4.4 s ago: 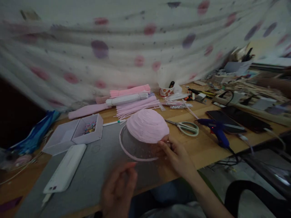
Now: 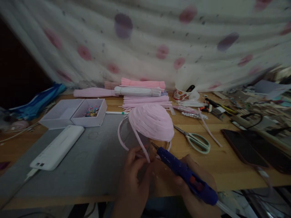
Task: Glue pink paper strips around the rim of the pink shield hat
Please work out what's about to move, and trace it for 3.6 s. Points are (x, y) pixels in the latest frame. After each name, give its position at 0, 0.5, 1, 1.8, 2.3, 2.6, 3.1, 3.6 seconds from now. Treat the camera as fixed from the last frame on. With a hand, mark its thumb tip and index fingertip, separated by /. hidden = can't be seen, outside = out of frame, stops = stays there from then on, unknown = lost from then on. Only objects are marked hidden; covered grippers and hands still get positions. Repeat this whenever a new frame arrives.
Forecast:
pink dome-shaped hat: (149, 126) (146, 127) (147, 128) (152, 129) (149, 127) (148, 123) (148, 128) (146, 133)
blue hot glue gun: (186, 175) (237, 158) (234, 153) stops
left hand: (150, 162)/(156, 160) (151, 164)/(154, 163) (152, 165)/(154, 163) (154, 164)/(156, 159) (149, 160)/(152, 152) (140, 155)/(140, 155) (149, 155)/(147, 147) (146, 150)/(148, 155)
right hand: (173, 174)/(178, 178) (223, 153)/(217, 159) (259, 168)/(268, 176) (164, 149)/(159, 151) (169, 144)/(165, 149) (163, 139)/(160, 146) (159, 146)/(158, 154) (147, 153)/(148, 161)

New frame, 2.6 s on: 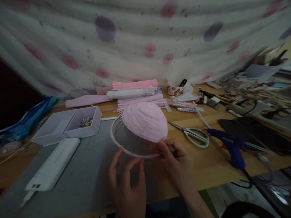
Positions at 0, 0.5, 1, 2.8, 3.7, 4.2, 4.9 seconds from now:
pink dome-shaped hat: (143, 126) (142, 132) (140, 137) (168, 145) (144, 142) (138, 139) (138, 138)
blue hot glue gun: (230, 144) (230, 144) (230, 144) (263, 161) (202, 153) (219, 208) (202, 197)
left hand: (138, 160)/(138, 160) (146, 161)/(144, 151) (142, 156)/(145, 160) (177, 176)/(184, 186) (158, 171)/(165, 176) (152, 162)/(156, 171) (153, 164)/(157, 169)
right hand: (159, 141)/(157, 148) (154, 150)/(154, 158) (143, 160)/(145, 167) (255, 163)/(245, 157) (202, 145)/(186, 146) (207, 217)/(191, 189) (181, 194)/(191, 191)

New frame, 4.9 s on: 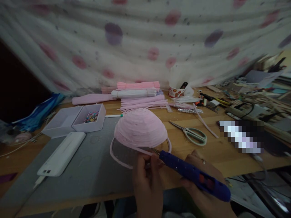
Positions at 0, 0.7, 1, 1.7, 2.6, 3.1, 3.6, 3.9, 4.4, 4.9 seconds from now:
blue hot glue gun: (195, 174) (199, 178) (218, 178) (213, 137) (225, 133) stops
left hand: (154, 155)/(157, 160) (153, 155)/(156, 160) (153, 155)/(155, 159) (153, 155)/(149, 158) (154, 156)/(147, 160) (152, 155)/(149, 158) (152, 155)/(154, 163) (152, 155)/(155, 164) (152, 155)/(156, 161) (152, 155)/(155, 161)
right hand: (178, 176)/(187, 179) (178, 176)/(187, 177) (194, 178)/(196, 176) (202, 137)/(203, 142) (217, 132)/(216, 136) (230, 139)/(241, 139) (158, 157)/(151, 155) (159, 157)/(152, 155) (158, 151)/(155, 152) (157, 150)/(156, 152)

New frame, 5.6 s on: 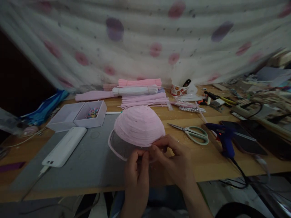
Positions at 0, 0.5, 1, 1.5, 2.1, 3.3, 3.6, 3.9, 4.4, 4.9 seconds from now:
left hand: (148, 152)/(151, 159) (147, 151)/(149, 158) (145, 144)/(145, 150) (145, 145)/(147, 153) (145, 145)/(147, 152) (137, 138)/(143, 153) (137, 139)/(143, 154) (138, 139)/(144, 151) (132, 146)/(136, 148) (132, 145)/(137, 146)
right hand: (154, 146)/(154, 149) (153, 141)/(159, 138) (155, 138)/(165, 119) (149, 137)/(153, 123) (150, 140)/(156, 141) (146, 142)/(146, 137) (147, 141)/(146, 137) (149, 141)/(148, 138) (142, 147)/(141, 145) (141, 146)/(141, 145)

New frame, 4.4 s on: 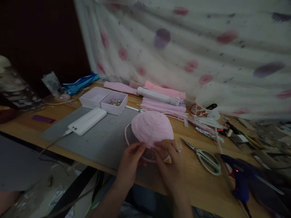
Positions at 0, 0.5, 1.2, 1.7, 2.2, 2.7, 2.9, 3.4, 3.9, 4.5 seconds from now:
pink dome-shaped hat: (151, 132) (151, 132) (151, 133) (150, 133) (149, 129) (152, 128) (149, 130) (151, 126) (166, 113) (169, 120)
left hand: (149, 143)/(147, 147) (147, 142)/(147, 146) (148, 145)/(149, 159) (150, 148)/(148, 156) (131, 139)/(131, 141) (125, 140)/(123, 141) (127, 142)/(124, 144) (117, 143)/(114, 153) (115, 138)/(110, 130) (142, 139)/(143, 156)
right hand: (154, 148)/(155, 146) (154, 147)/(155, 145) (154, 149)/(154, 147) (164, 153)/(165, 150) (157, 158)/(153, 161) (150, 152)/(144, 151) (150, 161)/(139, 153) (148, 151)/(141, 141) (213, 135)/(194, 127) (160, 143)/(157, 136)

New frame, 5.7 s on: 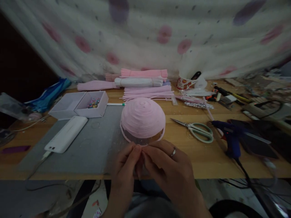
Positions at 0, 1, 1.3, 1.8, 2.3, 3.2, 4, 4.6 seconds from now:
pink dome-shaped hat: (143, 120) (143, 120) (143, 120) (143, 122) (141, 121) (140, 118) (113, 114) (132, 127)
single pink paper strip: hidden hidden hidden hidden (148, 88) (210, 143) (256, 174) (206, 171)
left hand: (142, 146)/(136, 163) (135, 145)/(132, 164) (128, 141)/(133, 148) (141, 151)/(137, 157) (139, 148)/(139, 155) (128, 138)/(128, 137) (103, 146)/(100, 144) (105, 148)/(102, 145)
right hand: (145, 152)/(138, 155) (184, 136)/(191, 152) (188, 126)/(187, 125) (144, 99)/(144, 96) (143, 90)/(142, 86) (224, 154)/(210, 148) (250, 161)/(216, 145) (209, 160)/(183, 130)

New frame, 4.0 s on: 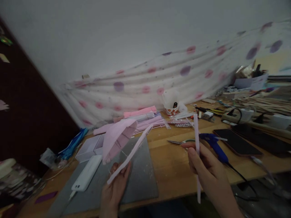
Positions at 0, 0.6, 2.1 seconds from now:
pink dome-shaped hat: (122, 144) (136, 152) (142, 149)
single pink paper strip: (197, 154) (177, 163) (156, 165)
left hand: (117, 170)/(115, 170) (118, 171)/(117, 170) (145, 166)/(143, 164)
right hand: (187, 147)/(180, 146) (170, 152)/(163, 142) (160, 164)/(174, 182)

